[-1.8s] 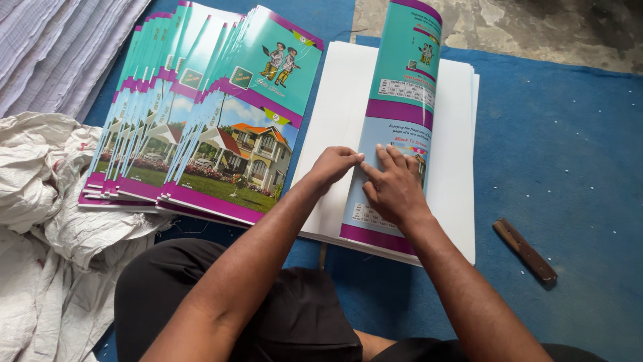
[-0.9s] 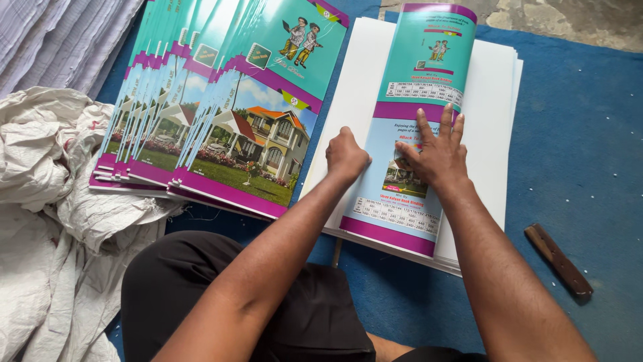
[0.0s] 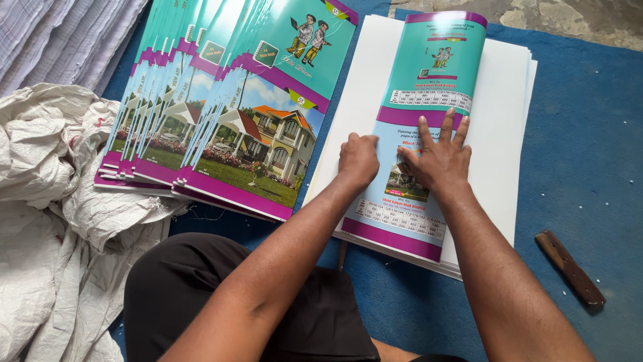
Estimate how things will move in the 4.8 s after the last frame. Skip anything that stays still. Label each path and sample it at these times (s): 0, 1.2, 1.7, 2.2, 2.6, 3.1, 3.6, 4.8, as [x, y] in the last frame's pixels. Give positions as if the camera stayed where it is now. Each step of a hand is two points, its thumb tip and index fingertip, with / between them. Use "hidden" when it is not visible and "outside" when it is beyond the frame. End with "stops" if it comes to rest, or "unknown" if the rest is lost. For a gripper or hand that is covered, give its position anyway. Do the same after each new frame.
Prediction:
teal and purple notebook cover: [420, 125] [408, 126] [408, 130] [407, 129] [408, 128] [407, 131] [403, 136] [401, 138]
dark brown wooden creasing tool: [570, 269] [570, 269] [570, 269] [555, 260] [538, 176] [470, 151] [462, 92] [462, 51]
left hand: [369, 151]/[376, 139] [382, 170]/[395, 143] [384, 175]/[393, 144] [375, 175]/[393, 142] [379, 172]/[394, 144] [386, 164]/[397, 143] [388, 159]/[394, 144] [380, 162]/[392, 139]
right hand: [399, 151]/[422, 119] [398, 149]/[428, 126] [483, 182]/[490, 165] [543, 270]/[555, 249] [515, 186]/[508, 173] [456, 175]/[439, 155] [454, 129]/[442, 109] [456, 91]/[457, 68]

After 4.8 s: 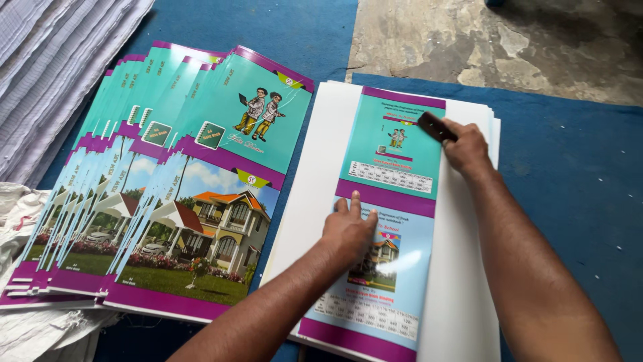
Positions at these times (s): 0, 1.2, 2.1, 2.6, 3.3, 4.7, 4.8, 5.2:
teal and purple notebook cover: [386, 201] [386, 199] [391, 203] [383, 193] [379, 195] [229, 156] [237, 154] [238, 157]
dark brown wooden creasing tool: [442, 132] [440, 270] outside [484, 337] [571, 312] [578, 341] stops
left hand: [362, 238]/[375, 208] [370, 227]/[374, 200] [370, 225]/[376, 196] [434, 272]/[398, 210] [409, 249]/[417, 205] [183, 192]/[165, 158] [200, 199]/[163, 171] [207, 201]/[163, 189]
right hand: [445, 142]/[444, 117] [435, 252]/[420, 230] [451, 336]/[418, 324] [479, 316]/[458, 292] [531, 281]/[555, 270] [472, 284]/[499, 282] [473, 283]/[502, 281] [477, 284]/[508, 282]

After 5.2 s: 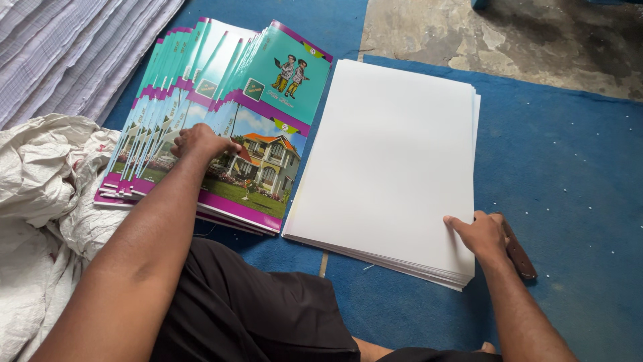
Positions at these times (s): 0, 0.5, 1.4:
teal and purple notebook cover: [267, 119] [262, 111] [183, 99]
stack of folded notebook covers: [215, 117] [218, 112] [187, 110]
left hand: [241, 150]/[205, 140] [224, 134]/[201, 132] [143, 125]/[131, 125]

